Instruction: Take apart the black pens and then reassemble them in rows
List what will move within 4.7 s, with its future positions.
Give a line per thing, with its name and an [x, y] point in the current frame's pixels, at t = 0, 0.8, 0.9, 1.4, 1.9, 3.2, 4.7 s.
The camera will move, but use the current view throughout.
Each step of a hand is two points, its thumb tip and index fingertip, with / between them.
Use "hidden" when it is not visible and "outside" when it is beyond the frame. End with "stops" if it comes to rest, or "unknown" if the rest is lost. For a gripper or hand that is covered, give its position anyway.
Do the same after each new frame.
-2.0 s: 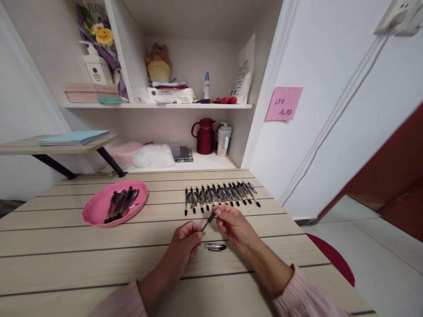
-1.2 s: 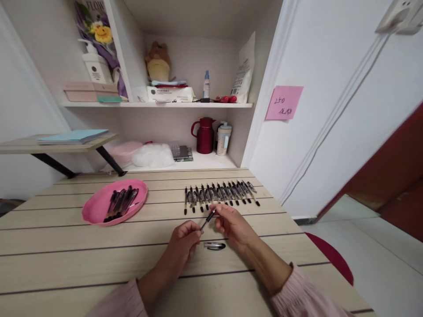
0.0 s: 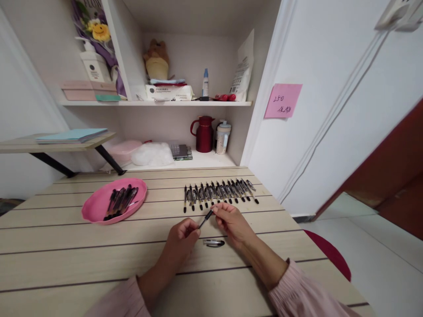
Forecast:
black pen with clear barrel: [204, 220] [199, 216] [202, 219] [206, 222] [205, 222] [116, 196] hidden
clear pen cap with black clip: [214, 242] [220, 204] [223, 202] [222, 207] [214, 213] hidden hidden
black pen with clear barrel: [251, 192] [251, 192] [251, 192] [251, 192] [251, 192] [251, 192] [200, 217]
left hand: [201, 231]/[198, 235] [197, 226]/[194, 229] [199, 228]/[196, 232] [201, 232]/[200, 235] [202, 232]/[200, 235] [124, 195]/[120, 202] [201, 207]/[203, 212]
right hand: [213, 209]/[214, 211] [221, 205]/[220, 205] [226, 200]/[225, 199] [220, 208]/[220, 204] [211, 212]/[211, 212] [218, 204]/[218, 212] [234, 193]/[234, 195]

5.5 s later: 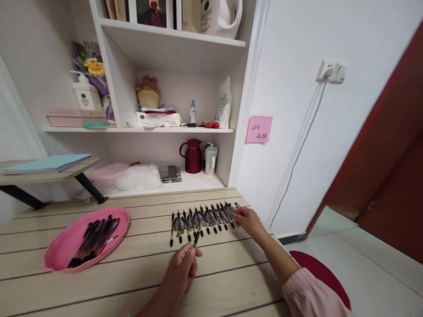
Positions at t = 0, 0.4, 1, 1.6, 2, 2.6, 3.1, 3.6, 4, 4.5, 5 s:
small silver pen tip: [235, 212] [209, 223] [206, 232] [205, 237] [206, 235] [206, 234] [207, 236] [204, 232] [202, 230] [203, 231] hidden
clear pen cap with black clip: [238, 206] [238, 206] [238, 206] [238, 206] [238, 206] [238, 206] [238, 206] [234, 201] [229, 204] [210, 219] [203, 234]
left hand: [198, 248]/[200, 258] [201, 253]/[203, 262] [200, 253]/[203, 262] [201, 256]/[205, 262] [201, 255]/[204, 262] [201, 256]/[204, 262] [201, 257]/[205, 265] [199, 254]/[202, 262] [198, 252]/[200, 260] [198, 253]/[200, 261] [197, 258]/[200, 263]
right hand: [235, 216]/[233, 217] [211, 222]/[210, 222] [206, 234]/[203, 232] [205, 235]/[207, 237] [205, 238]/[203, 234] [206, 236]/[204, 235] [205, 238]/[207, 238] [231, 199]/[232, 199] [230, 201]/[231, 206] [209, 218]/[209, 214] [199, 241]/[199, 233]

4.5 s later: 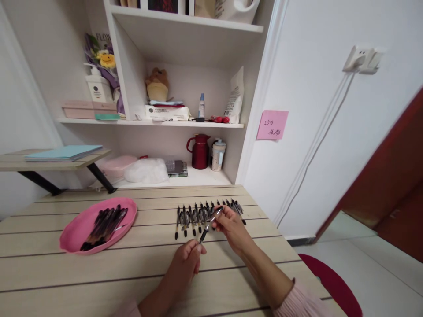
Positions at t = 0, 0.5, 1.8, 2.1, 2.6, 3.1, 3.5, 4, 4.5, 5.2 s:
black pen with clear barrel: [202, 239] [202, 241] [199, 242] [202, 244] [187, 230] [114, 219] hidden hidden hidden hidden
clear pen cap with black clip: [216, 214] [208, 229] [204, 232] [207, 237] [189, 223] [119, 215] hidden hidden hidden hidden
black pen with clear barrel: hidden hidden [239, 214] [239, 214] [239, 214] [239, 214] [239, 214] [241, 212] [237, 201] [192, 246]
left hand: [203, 247]/[204, 255] [202, 252]/[204, 257] [199, 250]/[203, 254] [202, 254]/[206, 258] [188, 237]/[192, 240] [121, 216]/[116, 221] [122, 219]/[119, 222] [180, 229]/[182, 230] [195, 245]/[197, 245] [194, 235]/[194, 241]
right hand: [215, 213]/[215, 210] [204, 236]/[204, 228] [210, 225]/[204, 224] [209, 229]/[205, 232] [212, 225]/[205, 227] [237, 204]/[231, 208] [252, 203]/[250, 207] [243, 220]/[245, 222] [241, 213]/[240, 215] [247, 207]/[246, 208]

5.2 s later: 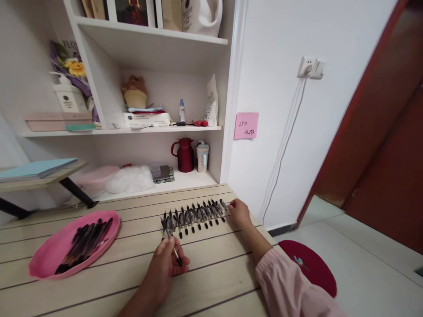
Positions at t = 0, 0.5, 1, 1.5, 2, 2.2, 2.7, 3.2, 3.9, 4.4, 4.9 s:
black pen with clear barrel: [174, 248] [174, 245] [176, 245] [178, 244] [186, 241] [186, 241] [188, 243] stops
small silver pen tip: hidden hidden hidden [231, 212] [197, 217] [195, 218] [198, 218] [194, 224] [194, 228] stops
left hand: [177, 238]/[178, 244] [181, 239]/[182, 248] [184, 242]/[184, 252] [185, 242]/[185, 252] [191, 251]/[191, 261] [190, 252]/[191, 261] [191, 253]/[192, 262] stops
right hand: [230, 205]/[229, 206] [228, 209]/[229, 208] [231, 212]/[232, 212] [231, 211]/[234, 213] [199, 214]/[199, 215] [195, 217]/[197, 219] [199, 214]/[202, 216] [193, 224]/[194, 222] [193, 226]/[197, 230] stops

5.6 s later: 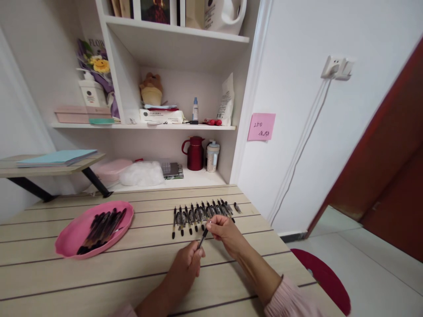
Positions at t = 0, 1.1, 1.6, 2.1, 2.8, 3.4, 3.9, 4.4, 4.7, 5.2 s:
black pen with clear barrel: [202, 240] [201, 236] [202, 237] [200, 239] [177, 221] [110, 221] hidden hidden hidden hidden
clear pen cap with black clip: [237, 208] [236, 203] [215, 208] [205, 226] [182, 208] hidden hidden hidden hidden hidden
black pen with clear barrel: hidden [229, 212] [229, 212] [229, 212] [229, 212] [229, 212] [229, 210] [186, 220] [190, 230] [192, 232]
left hand: [204, 250]/[205, 260] [201, 248]/[203, 259] [201, 249]/[203, 258] [202, 249]/[203, 259] [176, 229]/[179, 233] [111, 224]/[110, 231] [144, 216]/[144, 216] [197, 223]/[197, 225] [194, 228]/[195, 234] [196, 230]/[197, 238]
right hand: [206, 225]/[211, 228] [233, 205]/[234, 207] [212, 209]/[213, 202] [201, 226]/[204, 228] [216, 215]/[213, 215] [240, 211]/[240, 216] [235, 218]/[236, 221] [196, 239]/[199, 242] [237, 207]/[237, 211] [234, 219]/[233, 220]

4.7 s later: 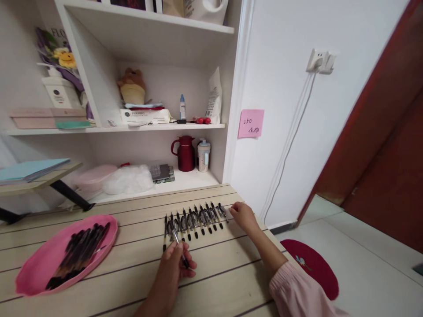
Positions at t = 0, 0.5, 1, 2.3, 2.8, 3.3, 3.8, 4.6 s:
black pen with clear barrel: [180, 247] [183, 248] [184, 250] [198, 241] [199, 244] stops
small silver pen tip: hidden hidden hidden [209, 217] [206, 226] stops
left hand: [185, 242]/[187, 248] [188, 244]/[189, 251] [188, 245]/[191, 251] [199, 255]/[201, 264] stops
right hand: [231, 210]/[230, 214] [229, 222]/[227, 223] [228, 213]/[230, 217] [211, 215]/[211, 215] [206, 223]/[208, 225] [205, 225]/[211, 230] [206, 225]/[205, 225] [206, 229]/[208, 229]

